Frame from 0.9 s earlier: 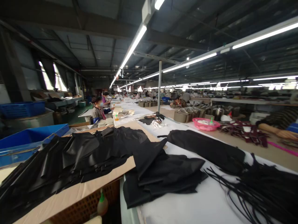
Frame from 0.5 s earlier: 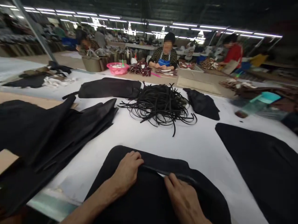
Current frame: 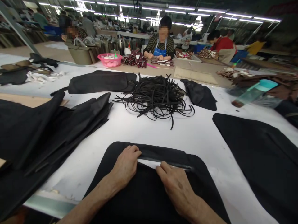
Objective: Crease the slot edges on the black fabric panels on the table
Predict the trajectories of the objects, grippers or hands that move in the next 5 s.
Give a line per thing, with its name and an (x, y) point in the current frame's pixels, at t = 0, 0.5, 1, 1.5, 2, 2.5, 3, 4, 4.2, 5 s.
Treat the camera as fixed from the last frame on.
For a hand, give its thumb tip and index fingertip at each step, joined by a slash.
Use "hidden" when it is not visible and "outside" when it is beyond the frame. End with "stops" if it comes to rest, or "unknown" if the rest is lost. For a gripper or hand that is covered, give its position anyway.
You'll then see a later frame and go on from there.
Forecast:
black slotted fabric panel: (149, 190) (151, 190) (152, 191) (152, 190) (152, 193) (159, 193) (159, 191) (144, 189) (141, 191) (161, 185)
left hand: (135, 157)/(143, 158) (141, 160)/(149, 161) (145, 165)/(147, 169) (146, 171)/(151, 169) (145, 174)/(154, 168) (141, 173)/(152, 167) (122, 169)/(133, 166) (115, 165)/(122, 164) (118, 163)/(124, 163) (124, 163)/(126, 165)
right hand: (164, 174)/(159, 178) (159, 164)/(156, 168) (158, 169)/(154, 167) (159, 172)/(155, 168) (162, 176)/(158, 170) (186, 179)/(179, 172) (199, 181)/(188, 174) (175, 178)/(167, 174) (157, 173)/(151, 173) (134, 175)/(129, 165)

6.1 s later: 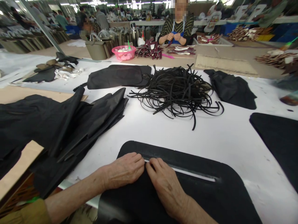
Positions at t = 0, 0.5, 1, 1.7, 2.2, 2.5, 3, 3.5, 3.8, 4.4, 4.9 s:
black slotted fabric panel: (189, 193) (183, 189) (182, 188) (184, 187) (185, 187) (184, 195) (170, 196) (193, 203) (164, 200) (160, 196) (161, 192)
left hand: (137, 170)/(139, 171) (129, 175)/(139, 164) (129, 174)/(139, 161) (129, 173)/(138, 162) (129, 170)/(138, 161) (133, 172)/(144, 163) (129, 168)/(141, 161) (141, 176)/(152, 166) (131, 165)/(139, 162) (138, 155)/(146, 157) (144, 155)/(147, 158)
right hand: (154, 176)/(146, 169) (153, 172)/(143, 164) (154, 171)/(143, 164) (152, 169)/(140, 161) (151, 172)/(139, 161) (153, 176)/(144, 166) (172, 156)/(165, 158) (163, 179)/(154, 170) (174, 178)/(164, 174) (158, 163)/(153, 163) (155, 159)/(156, 162)

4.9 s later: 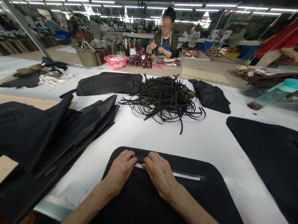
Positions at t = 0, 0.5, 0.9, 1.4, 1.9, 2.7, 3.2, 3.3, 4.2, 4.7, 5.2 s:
black slotted fabric panel: (151, 199) (151, 199) (151, 197) (152, 199) (157, 202) (155, 201) (166, 201) (166, 201) (172, 202) (177, 204) (182, 204)
left hand: (135, 161)/(137, 165) (134, 160)/(136, 162) (134, 159)/(137, 163) (134, 158)/(136, 162) (143, 167)/(158, 165) (126, 168)/(140, 160) (147, 174)/(159, 166) (148, 174)/(160, 167) (152, 177)/(165, 168) (162, 181)/(168, 169) (167, 179)/(176, 170)
right hand: (146, 165)/(146, 168) (162, 167)/(160, 169) (167, 165)/(166, 170) (168, 164)/(166, 169) (169, 162)/(166, 166) (170, 164)/(167, 168) (176, 170)/(171, 164) (181, 170)/(178, 167) (192, 168)/(192, 172) stops

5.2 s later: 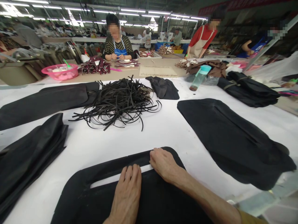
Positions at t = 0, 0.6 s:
left hand: (131, 182)/(140, 167) (134, 176)/(147, 163)

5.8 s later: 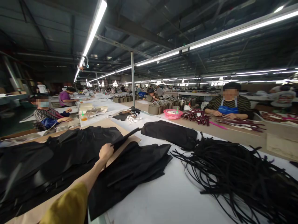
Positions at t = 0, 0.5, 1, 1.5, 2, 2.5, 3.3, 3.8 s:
black slotted fabric panel: (119, 144) (164, 197) outside outside outside outside outside outside
left hand: (117, 149)/(114, 148) outside/(165, 222) unknown

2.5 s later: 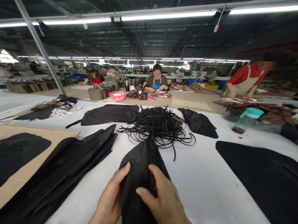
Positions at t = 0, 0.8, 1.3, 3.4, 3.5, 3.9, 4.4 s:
black slotted fabric panel: (142, 180) (137, 184) (151, 194) hidden outside outside outside
left hand: (132, 165)/(136, 164) (135, 174)/(134, 181) (118, 173)/(120, 172) unknown
right hand: (142, 187)/(148, 167) (152, 172)/(152, 184) (189, 165)/(196, 177) unknown

